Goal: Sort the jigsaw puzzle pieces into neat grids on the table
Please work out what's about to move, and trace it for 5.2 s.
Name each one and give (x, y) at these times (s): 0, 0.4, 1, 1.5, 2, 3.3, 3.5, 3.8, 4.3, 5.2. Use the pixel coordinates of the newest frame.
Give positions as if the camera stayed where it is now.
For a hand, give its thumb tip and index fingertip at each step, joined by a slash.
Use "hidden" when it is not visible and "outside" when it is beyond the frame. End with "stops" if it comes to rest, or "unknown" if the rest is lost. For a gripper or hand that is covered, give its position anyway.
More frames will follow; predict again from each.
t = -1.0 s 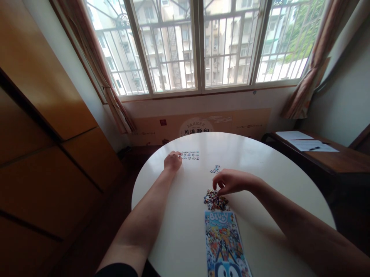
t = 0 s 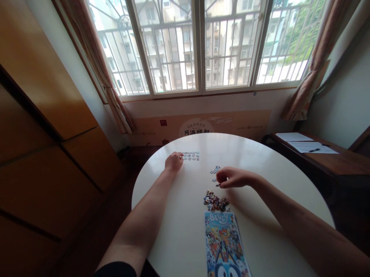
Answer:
small jigsaw puzzle piece: (218, 185) (211, 168) (206, 163) (177, 166) (177, 165) (178, 162) stops
left hand: (181, 158)/(183, 156) (211, 168)/(210, 169) (205, 163)/(203, 166) (176, 160)/(172, 166) (176, 167)/(176, 166) (178, 161)/(177, 162) (178, 161)/(177, 162) (178, 161)/(177, 162) (176, 157)/(175, 161) (212, 170)/(205, 177)
right hand: (224, 187)/(223, 186) (220, 172)/(220, 172) (221, 165)/(220, 167) (230, 163)/(229, 164) (230, 163)/(229, 165) stops

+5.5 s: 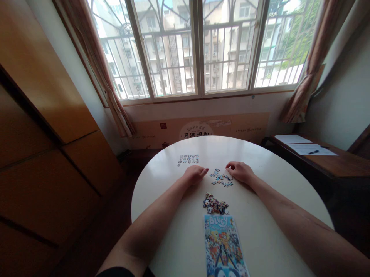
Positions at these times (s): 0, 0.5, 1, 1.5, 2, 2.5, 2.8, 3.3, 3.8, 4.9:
small jigsaw puzzle piece: hidden hidden hidden hidden (208, 192) (207, 192) (208, 184) (214, 188) hidden hidden
left hand: (208, 169)/(203, 177) (207, 168)/(203, 175) (206, 172)/(203, 176) (203, 182)/(200, 183) (202, 183)/(200, 183) (203, 184)/(200, 183) stops
right hand: (228, 169)/(227, 169) (228, 169)/(227, 169) (230, 171)/(227, 170) (212, 194)/(208, 193) (211, 194)/(207, 195) (210, 191)/(208, 194) (211, 182)/(209, 185) (217, 190)/(216, 192) (213, 193)/(211, 193) (214, 198)/(210, 198)

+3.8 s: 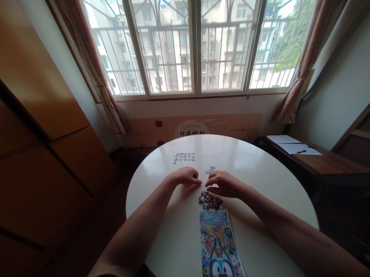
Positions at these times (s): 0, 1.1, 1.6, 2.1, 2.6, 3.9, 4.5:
small jigsaw puzzle piece: hidden (205, 192) (206, 187) (216, 180) (215, 184) hidden hidden
small jigsaw puzzle piece: hidden hidden hidden hidden hidden (203, 188) (202, 180)
right hand: (209, 190)/(206, 190) (209, 194)/(206, 194) (210, 189)/(207, 188) (219, 181)/(216, 181) (217, 182)/(214, 183) (214, 190)/(208, 193) (215, 187)/(209, 190)

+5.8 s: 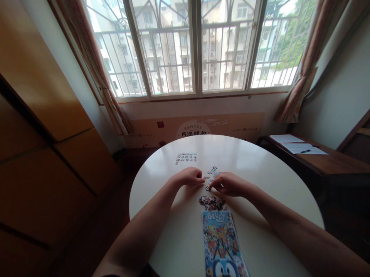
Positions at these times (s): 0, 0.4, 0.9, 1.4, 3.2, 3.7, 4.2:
small jigsaw puzzle piece: (208, 189) (206, 188) (206, 187) (191, 178) hidden (188, 171) (188, 171)
left hand: (204, 182)/(199, 183) (205, 184)/(198, 184) (206, 189)/(202, 182) (189, 179)/(192, 178) unknown
right hand: (219, 188)/(208, 191) (218, 182)/(210, 184) (219, 180)/(213, 182) (222, 177)/(215, 178) (222, 178)/(216, 179) (222, 180)/(216, 181) (221, 174)/(216, 174)

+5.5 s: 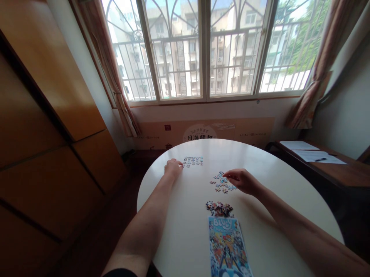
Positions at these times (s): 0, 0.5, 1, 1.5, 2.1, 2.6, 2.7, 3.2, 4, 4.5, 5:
left hand: (182, 167)/(182, 165) (182, 167)/(183, 166) (181, 167)/(184, 165) (183, 169)/(188, 166) (183, 168)/(188, 166) (183, 163)/(189, 160) (183, 163)/(190, 160) (194, 169)/(198, 172) (210, 208)/(203, 203) stops
right hand: (228, 179)/(223, 178) (228, 180)/(223, 179) (228, 180)/(223, 180) (228, 180)/(223, 180) (228, 181)/(222, 181) (221, 193)/(212, 199) (219, 198)/(210, 203) (218, 198)/(209, 203) (235, 176)/(229, 179) (232, 178)/(226, 181) (232, 179)/(226, 182)

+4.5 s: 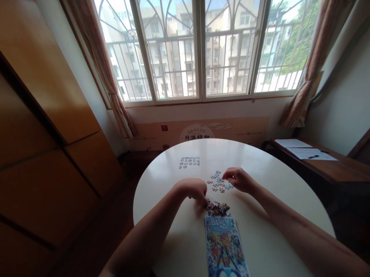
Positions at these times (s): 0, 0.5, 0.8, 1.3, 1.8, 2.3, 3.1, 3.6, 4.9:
small jigsaw puzzle piece: (207, 203) (206, 203) (206, 202) (206, 195) (205, 194) (206, 194) (207, 194) (207, 193) (193, 172)
left hand: (206, 207)/(201, 204) (207, 207)/(201, 204) (206, 206)/(201, 203) (205, 199)/(202, 196) (203, 197)/(202, 195) (204, 197)/(204, 195) (206, 197)/(206, 195) (206, 197)/(206, 195) (190, 168)/(192, 167)

